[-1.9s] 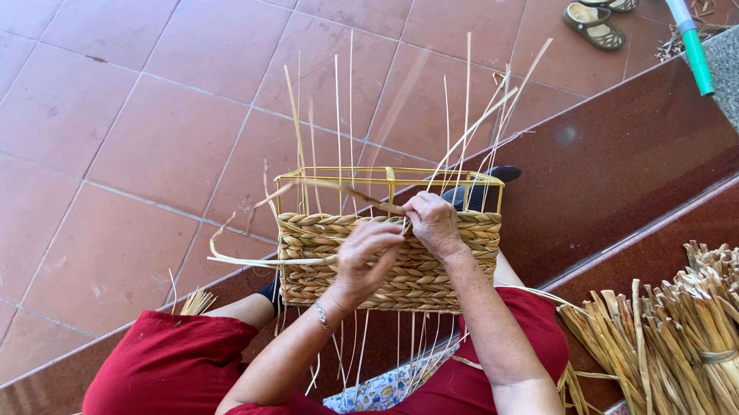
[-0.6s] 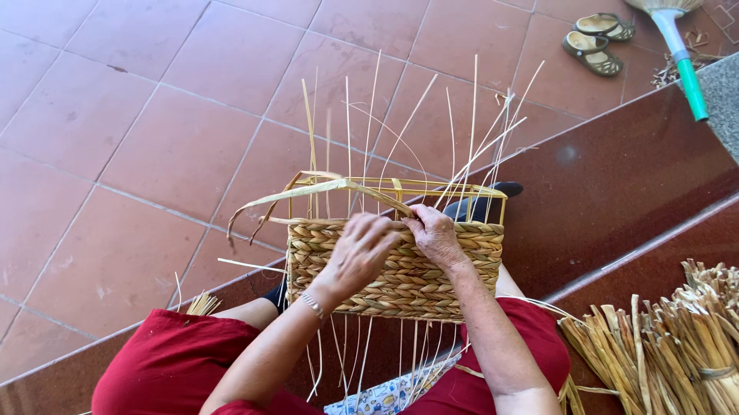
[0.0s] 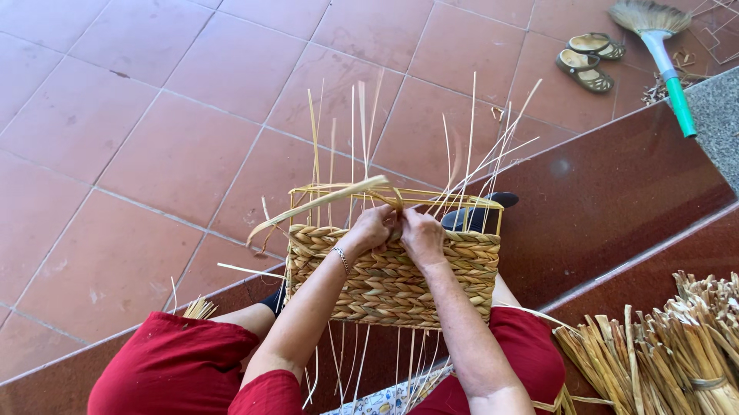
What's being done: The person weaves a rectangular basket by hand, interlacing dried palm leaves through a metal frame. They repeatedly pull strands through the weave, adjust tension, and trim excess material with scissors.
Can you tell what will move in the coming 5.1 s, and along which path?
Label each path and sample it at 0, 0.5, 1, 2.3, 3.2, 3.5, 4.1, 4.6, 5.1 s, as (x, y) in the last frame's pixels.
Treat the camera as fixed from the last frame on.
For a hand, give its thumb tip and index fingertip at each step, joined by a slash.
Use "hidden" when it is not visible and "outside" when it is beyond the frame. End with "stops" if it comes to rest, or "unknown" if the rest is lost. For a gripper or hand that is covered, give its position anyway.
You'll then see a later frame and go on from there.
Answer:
woven rectangular basket with yellow metal frame: (393, 265) (393, 263) (395, 265) (389, 260) (400, 284) (403, 287) (406, 284) (405, 287) (407, 292)
long dried weaving strands: (329, 198) (346, 214) (373, 212) (493, 212) (511, 259) (518, 256) (434, 249) (362, 250) (323, 259)
left hand: (390, 224)/(400, 209) (392, 221)/(396, 215) (395, 218)/(394, 215) (373, 217)/(376, 217) (375, 250)/(375, 246) (372, 245)/(376, 252) (333, 245)/(341, 253) (298, 250)/(307, 247) (269, 243)/(281, 245)
right hand: (401, 216)/(402, 216) (401, 214)/(409, 202) (454, 203)/(448, 202) (499, 206)/(498, 205) (495, 257)/(512, 238) (499, 255)/(510, 243) (504, 255)/(506, 246) (507, 260)/(505, 254) (512, 256)/(509, 250)

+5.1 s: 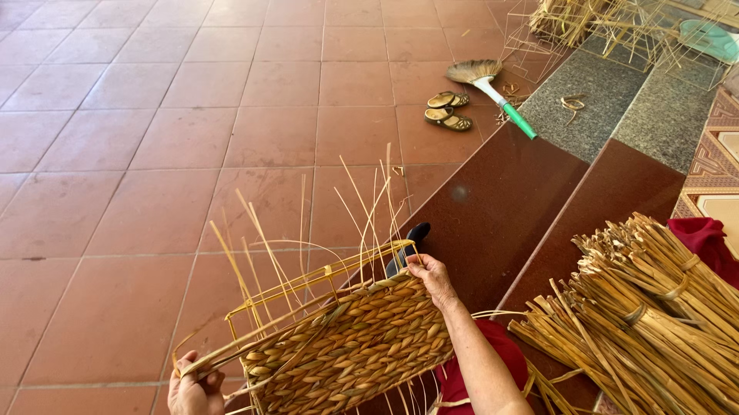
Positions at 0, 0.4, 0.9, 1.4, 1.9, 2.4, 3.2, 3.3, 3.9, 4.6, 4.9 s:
woven rectangular basket with yellow metal frame: (341, 335) (341, 339) (320, 320) (309, 310) (303, 313) (306, 310) (308, 301) (315, 297) (321, 300) (309, 308) (309, 308)
long dried weaving strands: (248, 344) (232, 371) (208, 352) (165, 358) (228, 297) (210, 334) (252, 321) (261, 315) (265, 312) (232, 351) (232, 351)
short dried leaf strip: (455, 402) (455, 402) (455, 402) (455, 402) (455, 402) (455, 402) (455, 402) (455, 402) (507, 391) (424, 322) (383, 310)
left hand: (184, 354)/(197, 351) (164, 376)/(181, 373) (229, 362)/(227, 355) (235, 314)/(236, 307) (289, 270)/(281, 272) (260, 309)/(260, 294) (209, 317)/(211, 310) (219, 311)/(222, 306) (273, 320)/(275, 317) (429, 321)/(427, 287) (374, 320)/(360, 291)
right hand: (409, 262)/(406, 258) (409, 263)/(406, 259) (391, 249)/(400, 233) (308, 291)/(298, 283) (296, 280)/(292, 276) (291, 283)/(289, 286) (420, 295)/(419, 291) (495, 307)/(498, 310) (555, 344)/(558, 339) (436, 322)/(444, 305) (379, 301)/(378, 289)

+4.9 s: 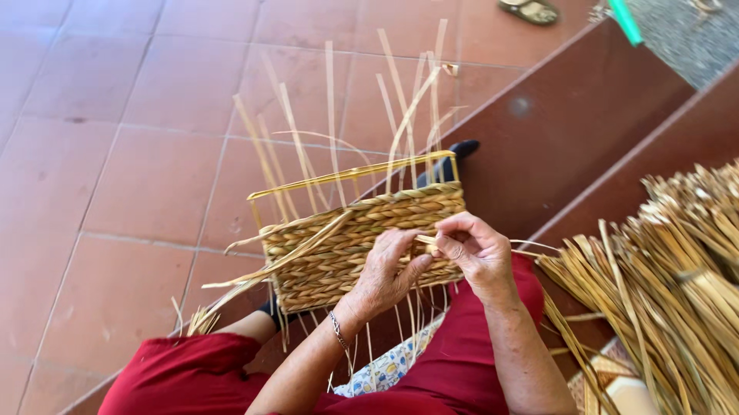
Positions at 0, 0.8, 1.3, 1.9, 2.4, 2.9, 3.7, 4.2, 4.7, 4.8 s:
long dried weaving strands: (283, 261) (264, 267) (266, 267) (240, 226) (283, 187) (267, 206) (272, 188) (264, 223) (280, 240) (259, 231)
short dried leaf strip: (433, 241) (388, 130) (391, 117) hidden hidden hidden hidden hidden hidden hidden
left hand: (430, 259)/(419, 226) (309, 208)/(306, 206) (333, 213)/(332, 207) (282, 210)/(288, 200) (315, 186)/(317, 189) (296, 194)/(299, 190) (258, 222)/(262, 215) (292, 219)/(293, 184) (285, 235)/(276, 233) (255, 238)/(238, 234)
right hand: (439, 240)/(440, 227) (343, 200)/(344, 193) (345, 196)/(344, 190) (332, 207)/(327, 201) (338, 196)/(332, 192) (337, 192)/(336, 189) (336, 185)/(337, 183) (331, 210)/(327, 206) (327, 193)/(330, 191) (325, 194)/(330, 179)

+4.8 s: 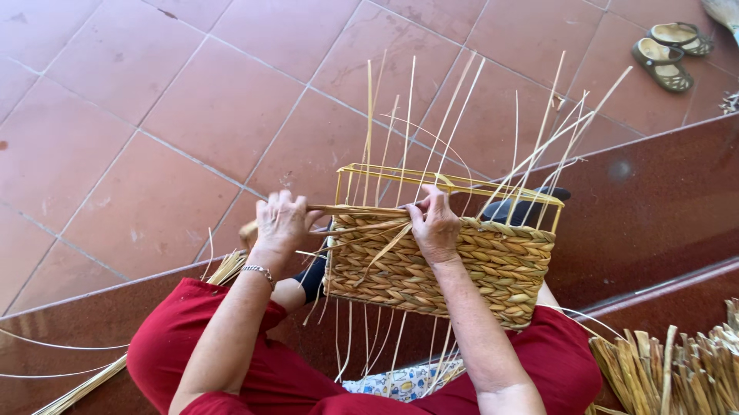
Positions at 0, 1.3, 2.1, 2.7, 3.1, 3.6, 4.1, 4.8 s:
woven rectangular basket with yellow metal frame: (441, 254) (447, 257) (444, 263) (435, 258) (437, 257) (448, 261) (449, 262) (447, 268)
long dried weaving strands: (329, 211) (330, 232) (319, 241) (313, 195) (338, 202) (324, 214) (337, 227) (317, 232)
left hand: (326, 218)/(312, 207) (381, 189)/(380, 195) (346, 229)/(355, 211) (329, 201)/(342, 191) (386, 193)/(378, 187) (356, 211)/(365, 204) (336, 222)/(333, 217) (342, 217)/(355, 203)
right hand: (410, 203)/(422, 192) (408, 216)/(406, 209) (400, 208)/(407, 202) (379, 214)/(377, 210) (390, 216)/(387, 209) (385, 216)/(383, 213) (388, 206)/(393, 206) (377, 218)/(379, 213)

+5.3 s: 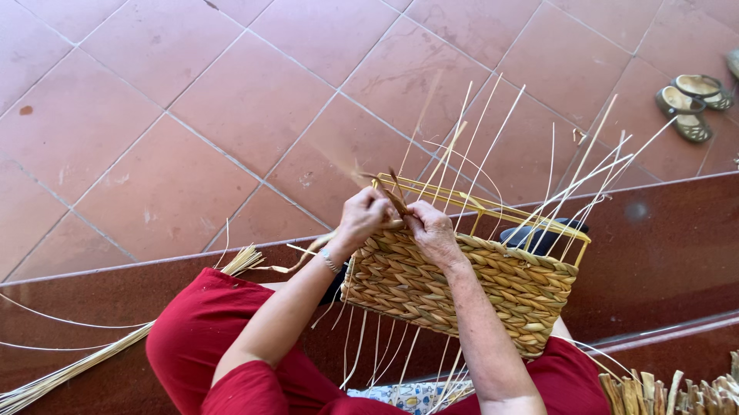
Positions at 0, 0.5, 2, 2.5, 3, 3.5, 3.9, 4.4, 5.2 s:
long dried weaving strands: (364, 207) (345, 245) (332, 184) (330, 197) (348, 220) (314, 203) (309, 218) (362, 218) (353, 215)
left hand: (386, 203)/(385, 206) (363, 217)/(360, 193) (390, 180)/(388, 181) (356, 193)/(365, 184) (352, 211)/(351, 207) (366, 228)/(363, 218) (364, 207)/(367, 199) (379, 214)/(382, 207) (356, 203)/(360, 202)
right hand: (404, 217)/(401, 213) (392, 214)/(396, 215) (397, 211)/(394, 208) (384, 213)/(381, 209) (385, 205)/(388, 206) (382, 210)/(375, 204) (380, 208)/(382, 204) (379, 207)/(381, 204) (448, 248)/(445, 242)

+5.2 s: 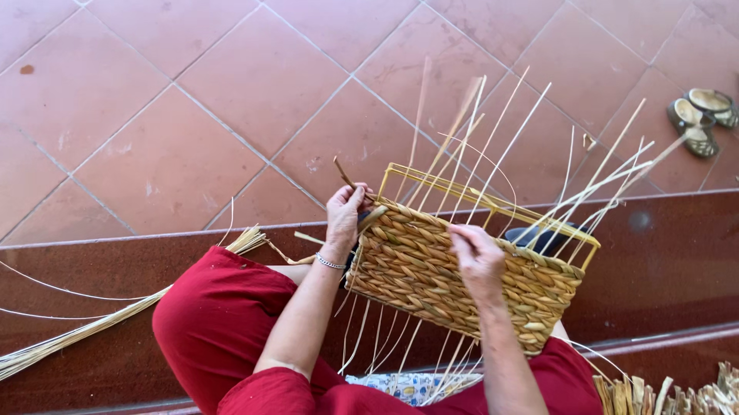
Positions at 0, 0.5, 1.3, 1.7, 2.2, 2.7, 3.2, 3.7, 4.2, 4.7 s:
woven rectangular basket with yellow metal frame: (469, 265) (461, 255) (409, 224) (416, 200) (432, 216) (453, 236) stops
long dried weaving strands: (360, 202) (353, 193) (330, 168) hidden hidden hidden (406, 219) stops
left hand: (361, 190)/(365, 189) (351, 181)/(351, 183) (306, 154)/(305, 150) (338, 156)/(336, 153) unknown
right hand: (455, 237)/(452, 230) (535, 302)/(535, 292) outside outside outside outside outside outside outside outside

